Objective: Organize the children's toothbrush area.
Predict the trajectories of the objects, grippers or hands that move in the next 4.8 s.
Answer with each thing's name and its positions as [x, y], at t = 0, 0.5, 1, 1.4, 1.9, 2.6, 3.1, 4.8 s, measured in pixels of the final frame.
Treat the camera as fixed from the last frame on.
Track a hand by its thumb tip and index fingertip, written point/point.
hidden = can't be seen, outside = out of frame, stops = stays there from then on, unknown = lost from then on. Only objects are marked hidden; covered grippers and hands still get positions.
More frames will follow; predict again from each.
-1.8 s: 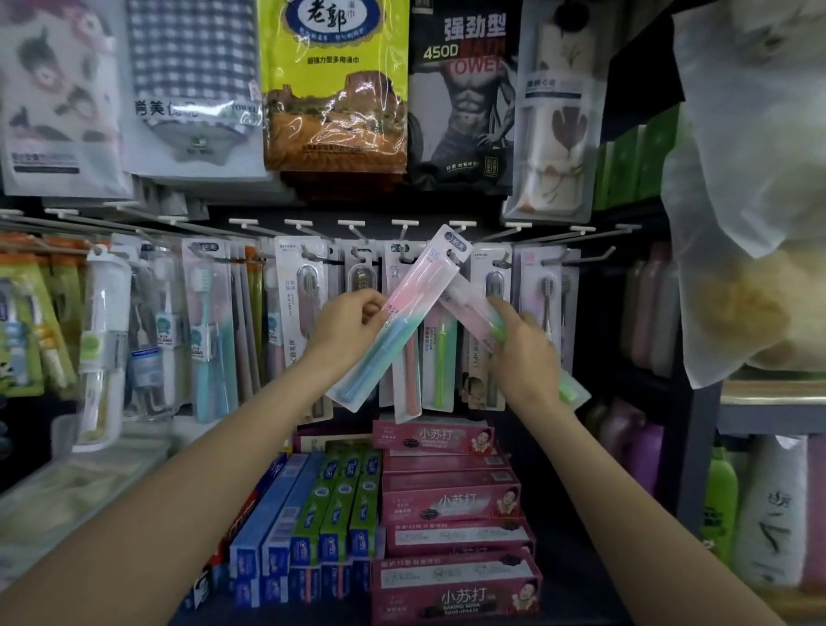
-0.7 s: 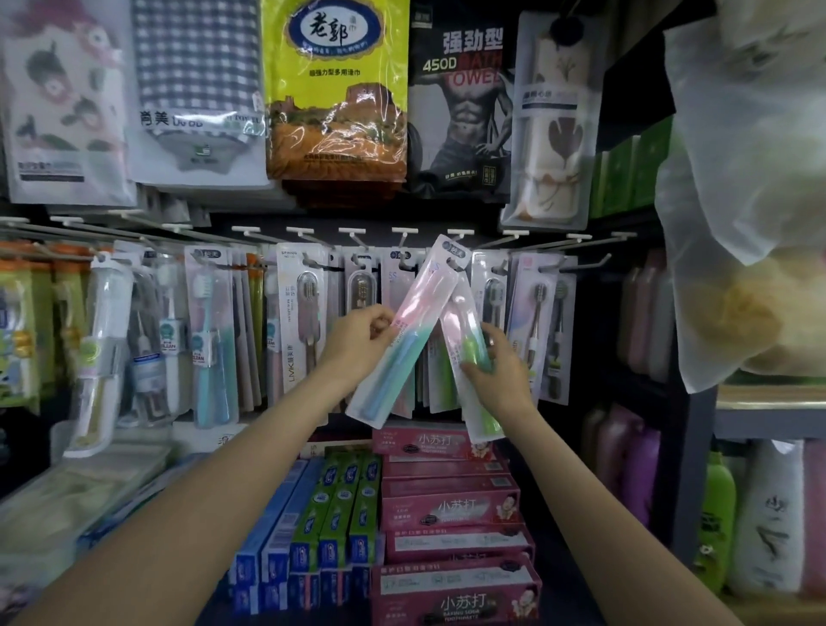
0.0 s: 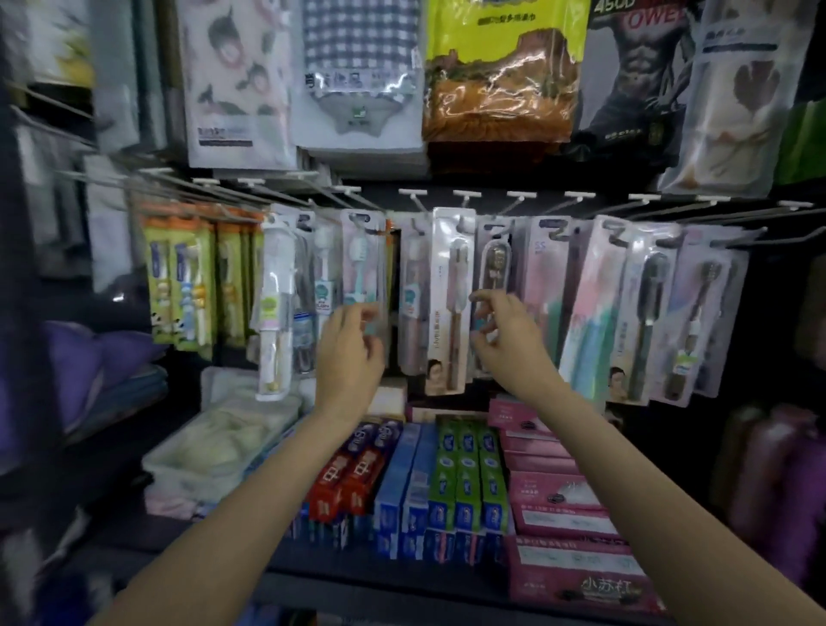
toothbrush in clear case with green sticker: [275, 310] [254, 294] [197, 280] [197, 280] [274, 300] [292, 297] [287, 299] [275, 304]
green children's toothbrush in yellow pack: hidden [236, 266] [236, 266] [236, 266] [236, 266] [248, 269] [236, 283] [119, 307]
left hand: [367, 335]/[374, 311] [263, 346]/[253, 334] [190, 324]/[184, 304] [193, 327]/[188, 310] [256, 372]/[263, 342] [251, 288]/[255, 279] [235, 273]/[240, 273] [100, 323]/[116, 327]
right hand: [476, 328]/[465, 295] [275, 334]/[288, 317] [265, 344]/[305, 321] [256, 358]/[292, 345] [252, 282]/[308, 245] [278, 307]/[318, 277] [274, 308]/[312, 279] [153, 299]/[174, 276]

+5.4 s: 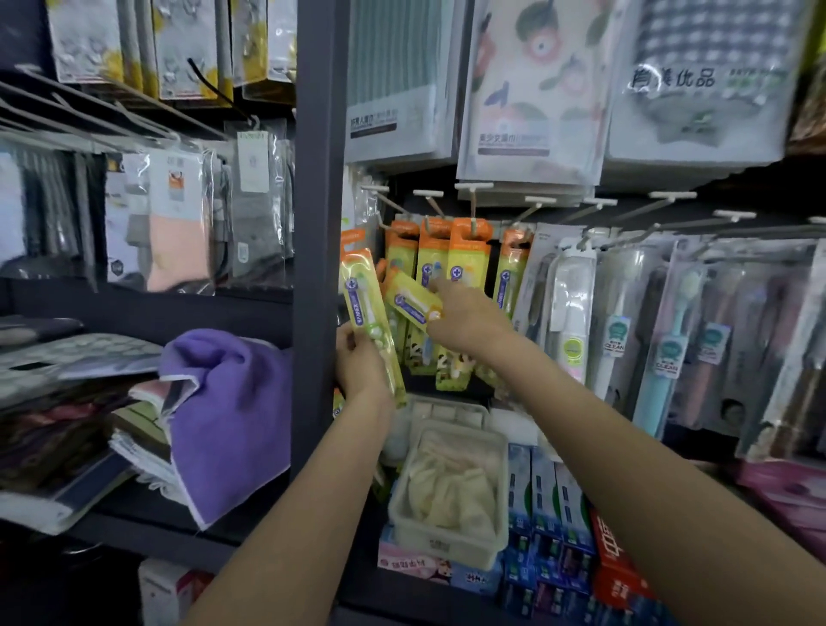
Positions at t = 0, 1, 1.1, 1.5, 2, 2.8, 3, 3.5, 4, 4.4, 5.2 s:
green children's toothbrush in yellow pack: [370, 323] [390, 300] [389, 297] [389, 297] [389, 297] [389, 297] hidden hidden hidden hidden hidden
orange children's toothbrush in yellow pack: [432, 316] [512, 293] [503, 298] [470, 302] [470, 302] [470, 302] [470, 302] [470, 302] [470, 302] [472, 299] [465, 299]
green children's toothbrush in yellow pack: hidden [351, 431] [351, 431] [351, 431] [360, 444] [441, 410] [431, 357] [412, 303] [387, 300] stops
green children's toothbrush in yellow pack: [507, 284] [507, 284] [507, 284] [507, 284] [507, 284] [507, 284] [507, 284] [507, 284] [507, 284] [512, 303] [506, 318]
left hand: [363, 330]/[372, 324] [394, 358]/[398, 331] [395, 370]/[405, 342] [310, 458]/[319, 429] [294, 499]/[306, 469] [419, 367]/[428, 374] [401, 338]/[394, 308] [391, 314]/[406, 268] [447, 360]/[471, 307] [460, 357]/[492, 309] [450, 367]/[472, 313]
right hand: [434, 319]/[426, 277] [512, 314]/[518, 269] [505, 324]/[513, 279] [420, 430]/[411, 409] [339, 455]/[363, 416] [418, 445]/[436, 360] [424, 370]/[428, 299] [413, 319]/[415, 267] [502, 359]/[494, 318] [504, 347]/[517, 305] [486, 334]/[510, 316]

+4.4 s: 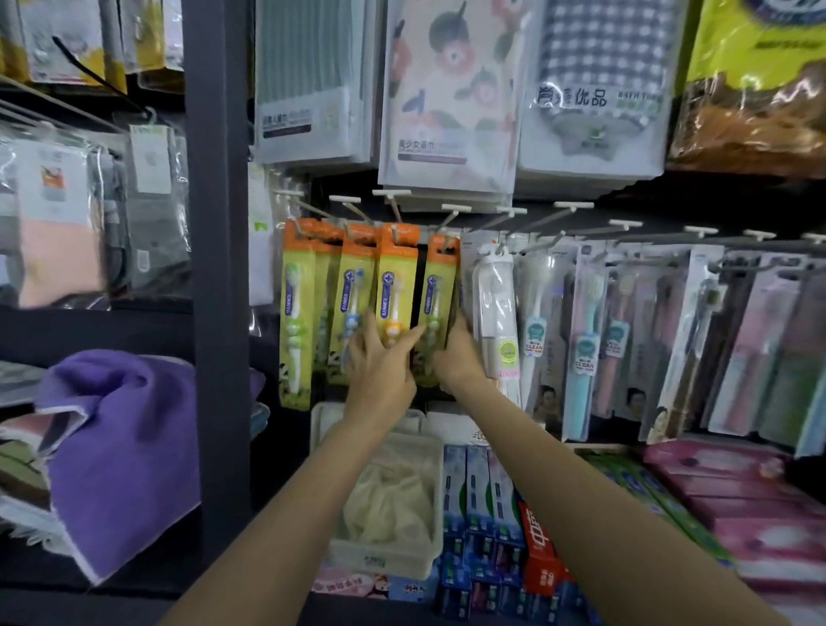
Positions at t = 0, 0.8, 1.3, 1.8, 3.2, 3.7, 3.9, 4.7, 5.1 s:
green children's toothbrush in yellow pack: [436, 310] [430, 323] [427, 324] [426, 327] [334, 331] [322, 317] [306, 311] stops
gray toothbrush in white pack: hidden hidden hidden hidden [416, 424] [415, 408] [408, 381] [442, 442] [512, 441]
left hand: [389, 365]/[419, 315] [379, 376]/[400, 319] [371, 405]/[390, 352] [420, 447]/[396, 386] [332, 342]/[301, 294] [313, 354]/[304, 306] [328, 421]/[302, 403] [414, 418]/[419, 405] [494, 409]/[491, 401]
right hand: [434, 351]/[445, 309] [415, 340]/[439, 320] [416, 340]/[442, 301] [417, 344]/[442, 303] [343, 355]/[342, 293] [353, 352]/[353, 322] [386, 424]/[413, 381] [424, 451]/[421, 439] [509, 453]/[511, 434]

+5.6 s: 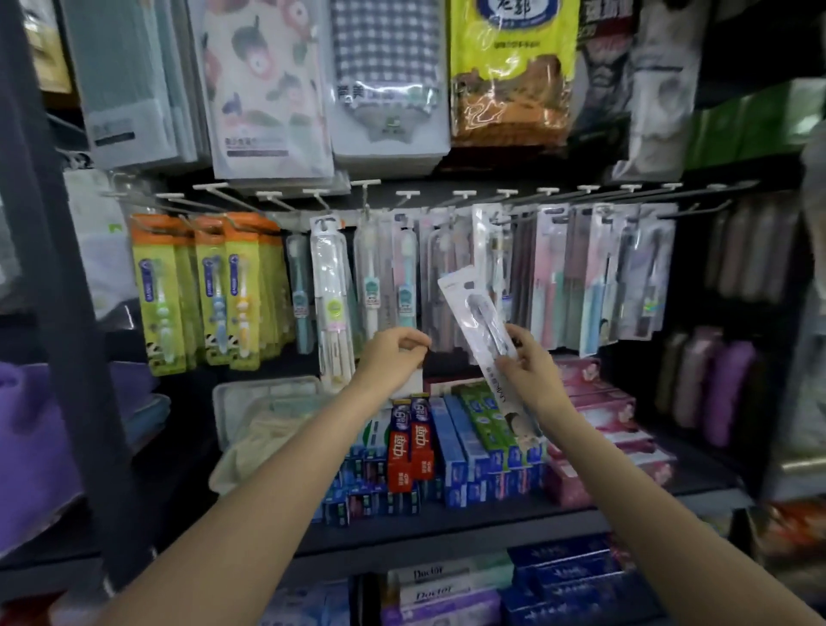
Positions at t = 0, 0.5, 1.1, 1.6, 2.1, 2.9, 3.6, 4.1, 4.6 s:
gray toothbrush in white pack: [492, 355] [517, 283] [489, 287] stops
green children's toothbrush in yellow pack: hidden hidden hidden hidden [269, 430] [236, 331] [162, 298] stops
left hand: [421, 343]/[432, 340] [406, 340]/[416, 332] [408, 350]/[418, 341] [269, 436]/[288, 425] [236, 458]/[238, 431] [233, 357]/[238, 351] [191, 341]/[204, 323] [240, 353]/[254, 324] [318, 333]/[303, 309]
right hand: [500, 354]/[499, 323] [524, 274]/[525, 248] [515, 292]/[522, 272] [344, 444]/[331, 414] [259, 430]/[245, 425] [221, 319]/[225, 287] [264, 304]/[268, 297] [308, 315]/[303, 281] [315, 363]/[326, 336]

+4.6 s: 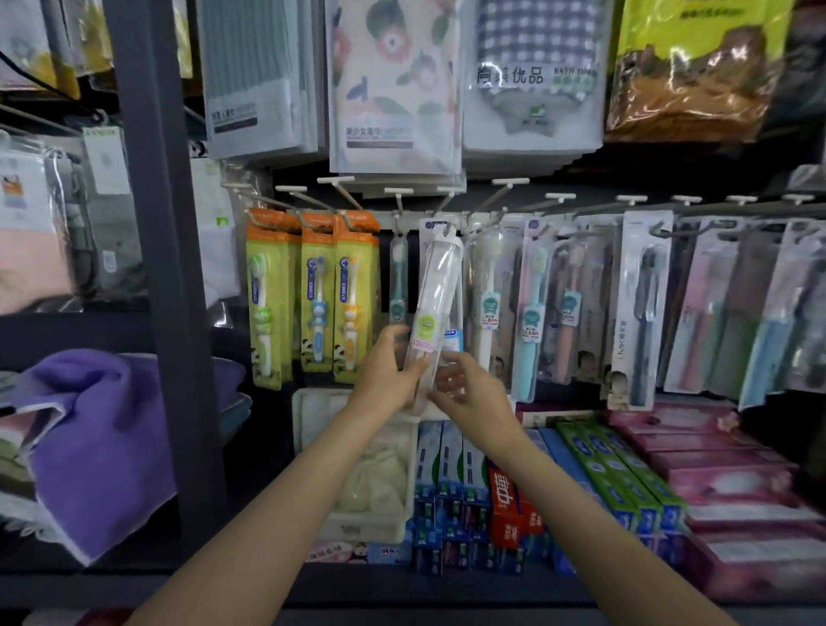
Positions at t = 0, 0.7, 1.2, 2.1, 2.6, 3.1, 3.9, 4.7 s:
toothbrush in clear case with green sticker: [430, 323] [450, 324] [448, 324] [455, 304] [455, 304] [478, 304] [460, 293] [452, 325]
teal toothbrush in clear tube: [532, 320] [578, 306] [619, 296] [406, 312] [427, 297] [440, 290] [430, 302] [399, 308]
left hand: [429, 353]/[410, 323] [454, 356]/[437, 340] [452, 358]/[435, 340] [344, 384]/[357, 370] [336, 377]/[345, 360] [336, 369]/[344, 356] [430, 283]/[418, 276] [400, 303]/[376, 255]
right hand: [424, 388]/[434, 356] [574, 333]/[582, 298] [615, 327]/[617, 288] [415, 333]/[412, 296] [421, 318]/[430, 286] [462, 324]/[447, 281] [440, 327]/[435, 289] [560, 330]/[579, 321]

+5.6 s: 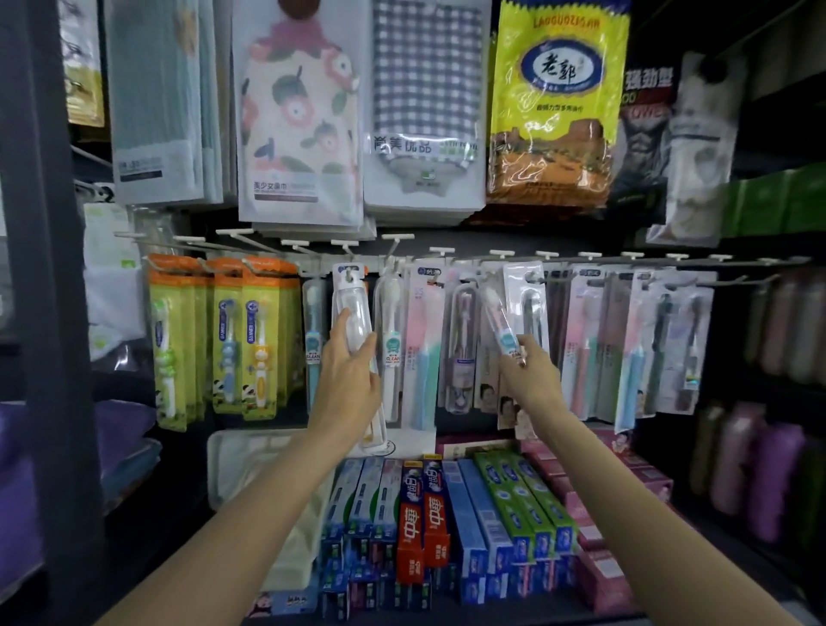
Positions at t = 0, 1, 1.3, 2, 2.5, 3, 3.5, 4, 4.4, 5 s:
toothbrush in clear case with green sticker: [357, 358] [324, 366] [324, 366] [324, 366] [324, 366] [324, 366] [354, 363] [327, 368] [320, 371] [322, 372]
pink toothbrush in clear tube: [506, 338] [334, 331] [334, 337] [271, 341] [302, 344] stops
left hand: [369, 367]/[373, 325] [257, 382]/[263, 347] [266, 377]/[275, 342] [271, 359]/[264, 335] [311, 354]/[298, 356] [292, 387]/[291, 356] [347, 408]/[369, 362] [340, 406]/[343, 349] [339, 408]/[322, 367] [338, 412]/[319, 373]
right hand: [505, 350]/[502, 341] [343, 355]/[334, 306] [336, 358]/[339, 309] [391, 393]/[378, 393] [391, 403]/[378, 397] [427, 390]/[445, 373] [445, 371]/[464, 366] [440, 340]/[447, 328] [331, 376]/[349, 360] [413, 362]/[459, 346]

